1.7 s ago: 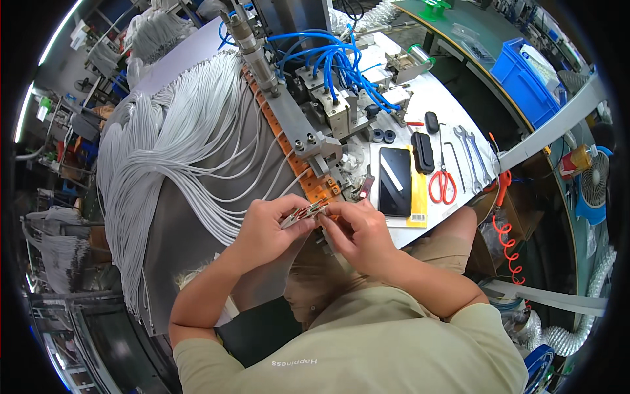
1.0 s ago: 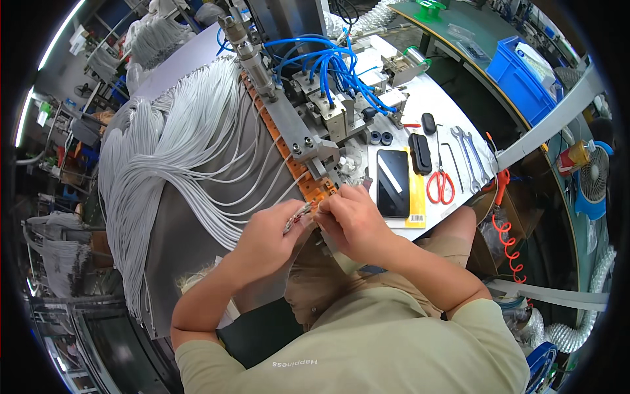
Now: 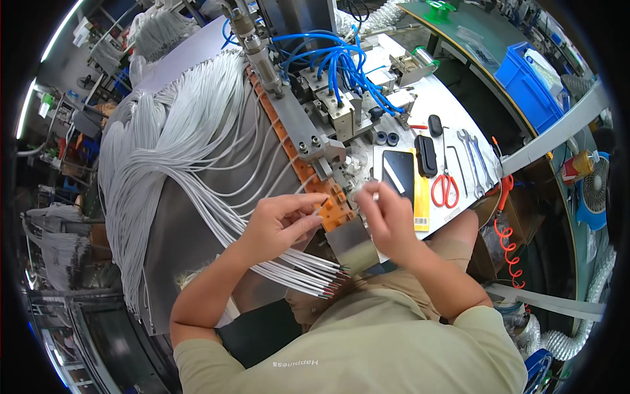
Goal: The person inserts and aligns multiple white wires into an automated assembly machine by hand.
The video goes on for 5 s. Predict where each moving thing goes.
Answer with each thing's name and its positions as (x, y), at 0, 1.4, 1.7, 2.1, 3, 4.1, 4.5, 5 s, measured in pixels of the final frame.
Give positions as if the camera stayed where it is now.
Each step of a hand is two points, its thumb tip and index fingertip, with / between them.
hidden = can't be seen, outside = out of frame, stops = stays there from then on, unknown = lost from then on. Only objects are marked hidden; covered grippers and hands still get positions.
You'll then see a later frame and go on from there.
white wire: (297, 214) (304, 216) (299, 216) (301, 192) (301, 192) hidden hidden hidden
white wire: hidden hidden (311, 268) (297, 216) (301, 221) (300, 191) (300, 191) hidden
left hand: (316, 220)/(323, 207) (317, 225)/(318, 218) (322, 268)/(324, 264) (318, 225)/(323, 216) (313, 226)/(316, 221) (317, 225)/(324, 216) (316, 220)/(320, 207) (314, 226)/(318, 218)
right hand: (357, 201)/(359, 201) (336, 192)/(344, 191) (342, 179)/(350, 186) (353, 192)/(359, 195) (330, 225)/(333, 217) (355, 196)/(358, 196) (330, 219)/(333, 210) (327, 229)/(330, 216)

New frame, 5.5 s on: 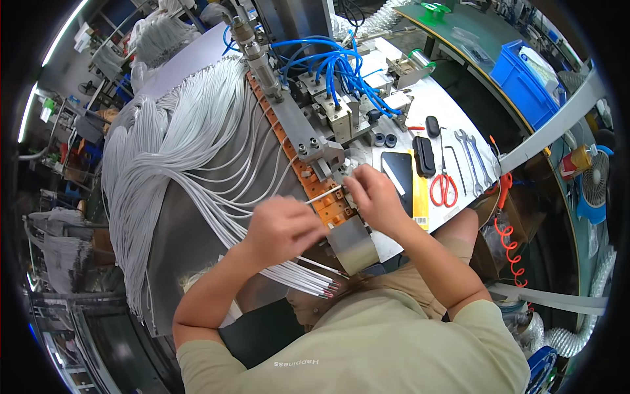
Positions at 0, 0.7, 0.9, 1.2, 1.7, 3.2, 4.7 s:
white wire: hidden (302, 229) (302, 227) (303, 220) (304, 217) (295, 188) hidden
left hand: (316, 215)/(315, 210) (321, 235)/(325, 223) (321, 230)/(325, 220) (320, 227)/(324, 218) (315, 225)/(318, 213) (315, 221)/(320, 215) (321, 262)/(328, 251)
right hand: (341, 187)/(350, 185) (341, 180)/(347, 189) (345, 177)/(351, 185) (340, 229)/(345, 222) (331, 223)/(333, 216) (356, 187)/(360, 192) (342, 182)/(348, 185)

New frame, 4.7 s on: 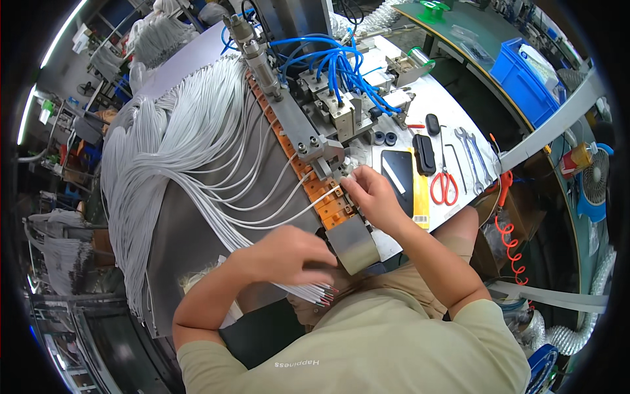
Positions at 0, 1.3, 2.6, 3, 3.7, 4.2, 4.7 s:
white wire: (290, 219) (294, 190) hidden hidden hidden hidden hidden
white wire: (313, 268) (303, 218) (315, 200) (315, 200) (315, 200) hidden hidden
white wire: hidden hidden (303, 223) (305, 217) (306, 217) (321, 199) (301, 208)
left hand: (321, 262)/(329, 250) (315, 223)/(317, 214) (320, 226)/(323, 221) (315, 218)/(319, 210) (315, 220)/(317, 210) (320, 215)/(315, 202) (325, 260)/(329, 247)
right hand: (342, 181)/(349, 184) (330, 225)/(333, 215) (349, 183)/(354, 185) (335, 217)/(337, 210) (330, 217)/(333, 214) (337, 185)/(344, 185) (340, 178)/(345, 185)

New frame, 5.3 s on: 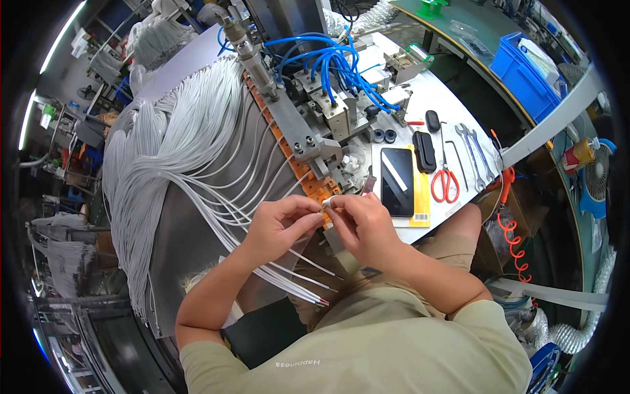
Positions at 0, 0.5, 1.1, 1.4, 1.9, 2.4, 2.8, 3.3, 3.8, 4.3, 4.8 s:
white wire: (303, 215) (302, 222) (289, 221) (309, 203) (309, 203) hidden hidden hidden hidden hidden hidden
white wire: hidden hidden (317, 284) (299, 228) (303, 216) (297, 218) (302, 221) (286, 221) (311, 202) stops
white wire: hidden hidden hidden hidden hidden hidden hidden (313, 294) (300, 228) (302, 217) (302, 226)
left hand: (315, 218)/(321, 210) (314, 225)/(318, 223) (323, 275)/(330, 267) (320, 233)/(324, 222) (316, 223)/(319, 213) (315, 223)/(316, 213) (315, 228)/(318, 222) (309, 295)/(313, 288) (322, 233)/(327, 223) (316, 220)/(318, 213) (316, 225)/(320, 215)
right hand: (329, 213)/(333, 204) (329, 216)/(333, 208) (339, 178)/(348, 184) (340, 176)/(346, 183) (331, 219)/(331, 213) (326, 220)/(328, 216) (326, 222)/(327, 212) (340, 181)/(347, 186) (344, 175)/(349, 182) (333, 215)/(333, 210) (331, 217)/(334, 208)

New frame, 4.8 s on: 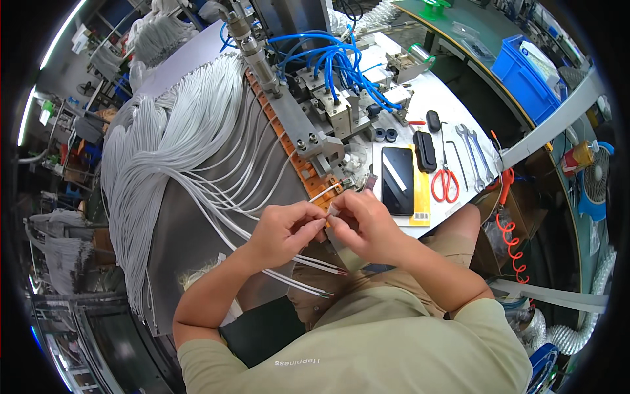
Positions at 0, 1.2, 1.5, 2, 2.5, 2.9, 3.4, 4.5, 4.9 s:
white wire: (305, 223) (318, 197) (318, 197) (318, 197) (318, 197) hidden hidden hidden hidden
white wire: hidden (303, 218) (303, 212) (303, 214) (304, 216) (290, 215) (323, 192) hidden hidden
white wire: hidden hidden hidden hidden hidden (320, 280) (303, 214) (304, 211) (304, 194)
left hand: (319, 223)/(323, 213) (322, 227)/(325, 220) (317, 218)/(323, 206) (317, 219)/(318, 213) (321, 221)/(321, 217) (323, 287)/(325, 279) (320, 221)/(325, 211) (301, 219)/(303, 217) (317, 235)/(318, 222)
right hand: (334, 215)/(337, 206) (346, 174)/(352, 181) (335, 218)/(341, 213) (333, 218)/(337, 212) (329, 205)/(338, 200) (342, 175)/(350, 183) (360, 173)/(365, 181) (317, 222)/(323, 213) (330, 177)/(338, 176)

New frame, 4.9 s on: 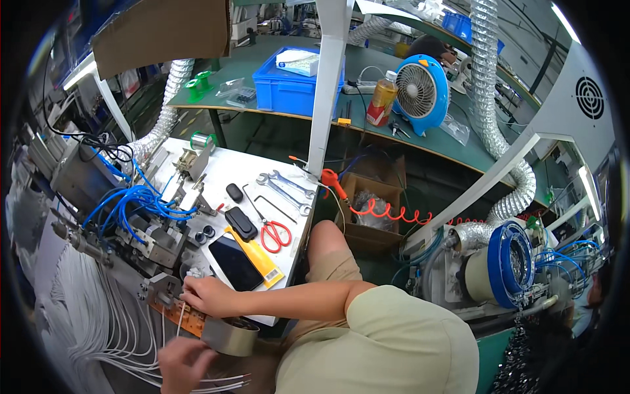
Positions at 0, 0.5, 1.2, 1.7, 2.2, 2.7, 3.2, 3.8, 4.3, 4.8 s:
white wire: (180, 323) (186, 326) (162, 324) hidden hidden hidden hidden hidden hidden hidden
white wire: hidden (215, 359) (183, 339) (189, 345) (184, 321) (187, 323) (162, 326) hidden hidden hidden
white wire: hidden hidden hidden hidden hidden (190, 345) (180, 339) (180, 336) (183, 341) (180, 343)
white wire: hidden hidden hidden hidden hidden (210, 362) (213, 371) (213, 372) (213, 372) (214, 380)
left hand: (201, 348)/(194, 340) (222, 361)/(218, 357) (188, 336)/(188, 329) (192, 342)/(193, 335) (188, 336)/(182, 329) (201, 343)/(200, 335) (189, 337)/(188, 327) (188, 336)/(184, 329) (190, 338)/(186, 333) (188, 339)/(189, 337)
right hand: (183, 300)/(189, 295) (187, 293)/(197, 292) (197, 330)/(191, 324) (199, 336)/(195, 327) (188, 297)/(195, 293) (188, 293)/(196, 294) (194, 327)/(190, 322) (192, 330)/(189, 326) (194, 332)/(193, 325) (188, 331)/(187, 325)

